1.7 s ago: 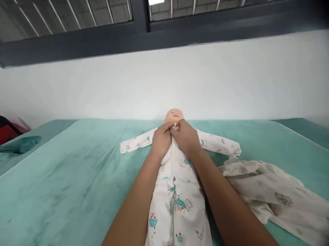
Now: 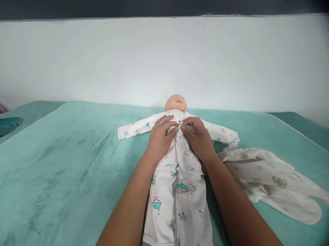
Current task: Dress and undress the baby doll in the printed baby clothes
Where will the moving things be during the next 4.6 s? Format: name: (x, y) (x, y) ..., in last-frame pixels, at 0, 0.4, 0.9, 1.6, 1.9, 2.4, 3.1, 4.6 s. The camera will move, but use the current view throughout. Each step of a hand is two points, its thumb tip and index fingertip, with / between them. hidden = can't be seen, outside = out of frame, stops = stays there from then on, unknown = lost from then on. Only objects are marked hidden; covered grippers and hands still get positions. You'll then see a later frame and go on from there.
teal-printed baby shirt: (178, 143) (179, 144) (178, 144) (177, 142) (178, 142) (180, 142) (180, 142) (192, 139)
left hand: (176, 129)/(180, 127) (176, 128)/(181, 128) (177, 130)/(181, 127) (176, 146)/(181, 143) (178, 145)/(180, 143) (183, 144)/(180, 143) (181, 144)/(179, 144) unknown
right hand: (184, 128)/(183, 127) (184, 128)/(184, 130) (182, 129)/(181, 130) (183, 135)/(181, 137) (181, 139)/(182, 141) (183, 139)/(185, 143) (181, 135)/(182, 136) (192, 129)/(194, 125)

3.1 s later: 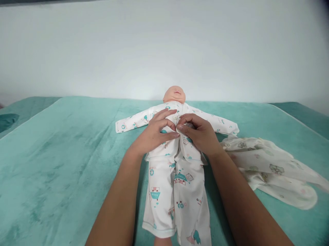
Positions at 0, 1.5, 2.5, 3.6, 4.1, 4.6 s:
teal-printed baby shirt: (177, 133) (190, 131) (195, 127) (203, 123) (192, 118) (150, 136)
right hand: (178, 127)/(180, 127) (190, 121)/(192, 117) (193, 129)/(187, 116) (167, 112)/(162, 107) (147, 119)/(148, 120) (158, 108)/(156, 107)

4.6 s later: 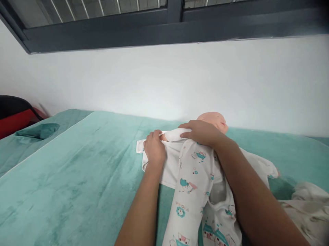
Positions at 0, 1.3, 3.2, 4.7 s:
teal-printed baby shirt: (171, 161) (167, 158) hidden (231, 173)
teal-printed baby pants: (200, 202) (200, 202) (200, 202) (196, 235)
left hand: (156, 140)/(161, 134) (154, 143)/(155, 138) (210, 141)/(207, 138) (178, 197)/(167, 181)
right hand: (182, 135)/(179, 132) (218, 148)/(210, 137) unknown

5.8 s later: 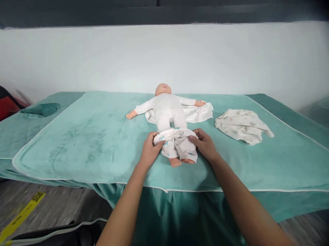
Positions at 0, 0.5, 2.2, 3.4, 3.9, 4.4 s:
teal-printed baby pants: (176, 144) (177, 143) (180, 206) (135, 141) stops
left hand: (162, 142)/(160, 136) (177, 165)/(170, 135) (170, 225)/(167, 217) (172, 146)/(170, 134) (156, 123)/(154, 119) unknown
right hand: (189, 139)/(191, 137) (180, 160)/(186, 137) unknown

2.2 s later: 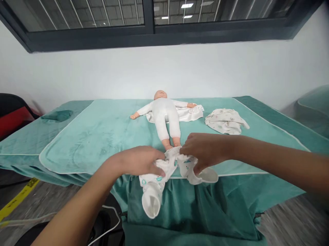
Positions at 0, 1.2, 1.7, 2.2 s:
teal-printed baby pants: (172, 171) (139, 135) stops
left hand: (165, 175)/(163, 172) (168, 138)/(166, 128) (155, 121)/(154, 119) unknown

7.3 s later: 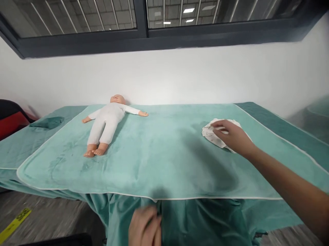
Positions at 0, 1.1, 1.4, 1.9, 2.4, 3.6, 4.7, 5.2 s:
cream baby shirt: (218, 133) (185, 140) (181, 155) (184, 150) (187, 147) (162, 159) (160, 167) (162, 149)
left hand: (160, 206)/(169, 197) (165, 133)/(171, 128) (175, 141)/(174, 133) (166, 136)/(169, 137) (162, 133)/(170, 134) (153, 143)/(152, 145) (152, 158)/(149, 158) (121, 141)/(123, 138)

